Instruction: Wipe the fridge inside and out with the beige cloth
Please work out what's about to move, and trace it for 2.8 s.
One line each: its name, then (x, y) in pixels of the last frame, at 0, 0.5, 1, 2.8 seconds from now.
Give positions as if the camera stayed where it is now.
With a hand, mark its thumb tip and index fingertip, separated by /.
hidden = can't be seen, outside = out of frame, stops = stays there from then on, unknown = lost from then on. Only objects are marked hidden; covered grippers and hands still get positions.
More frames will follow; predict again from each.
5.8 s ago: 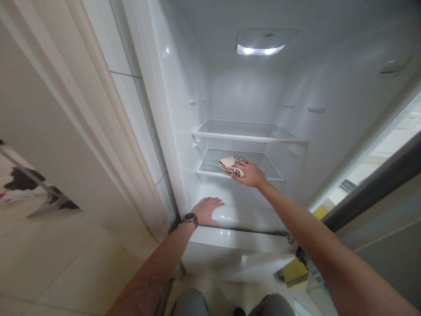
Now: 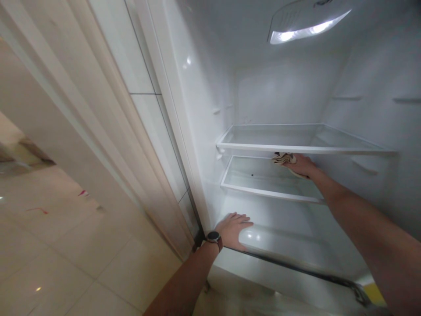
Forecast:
beige patterned cloth: (287, 162) (258, 164) (227, 166) (264, 163)

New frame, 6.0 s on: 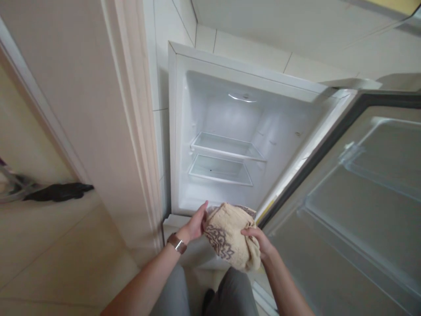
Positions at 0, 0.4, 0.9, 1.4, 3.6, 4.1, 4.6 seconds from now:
beige patterned cloth: (232, 236) (232, 250) (235, 261) (233, 266) (254, 171) (254, 180) (253, 192)
left hand: (213, 205)/(224, 216) (232, 220)/(231, 220) (236, 241)/(233, 241) (229, 244)/(229, 241) (255, 167)/(257, 165) unknown

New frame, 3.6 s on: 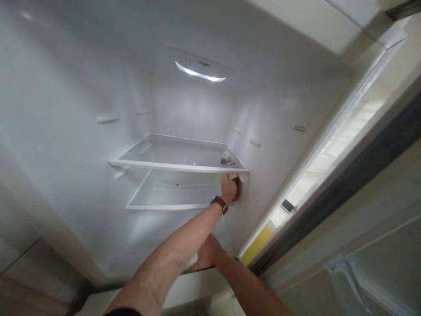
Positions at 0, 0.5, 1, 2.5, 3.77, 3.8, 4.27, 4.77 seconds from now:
beige patterned cloth: (233, 178) (234, 192) (236, 215) (185, 154) (187, 155) (187, 155) (183, 153) (190, 150)
right hand: (188, 271)/(183, 238) (190, 270)/(184, 238) (192, 271)/(187, 237) (192, 270)/(185, 236) (172, 272)/(167, 246) (163, 270)/(158, 250) (155, 170)/(159, 147) (170, 154)/(168, 151)

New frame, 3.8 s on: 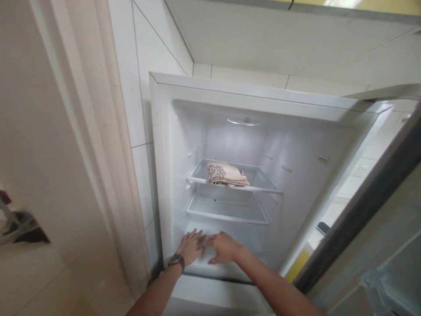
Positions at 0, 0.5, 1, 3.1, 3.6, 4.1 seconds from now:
beige patterned cloth: (226, 175) (223, 173) (228, 170) (265, 176) hidden hidden
right hand: (209, 267)/(204, 250) (210, 185)/(211, 169) (218, 174)/(216, 172) (257, 177)/(261, 176) unknown

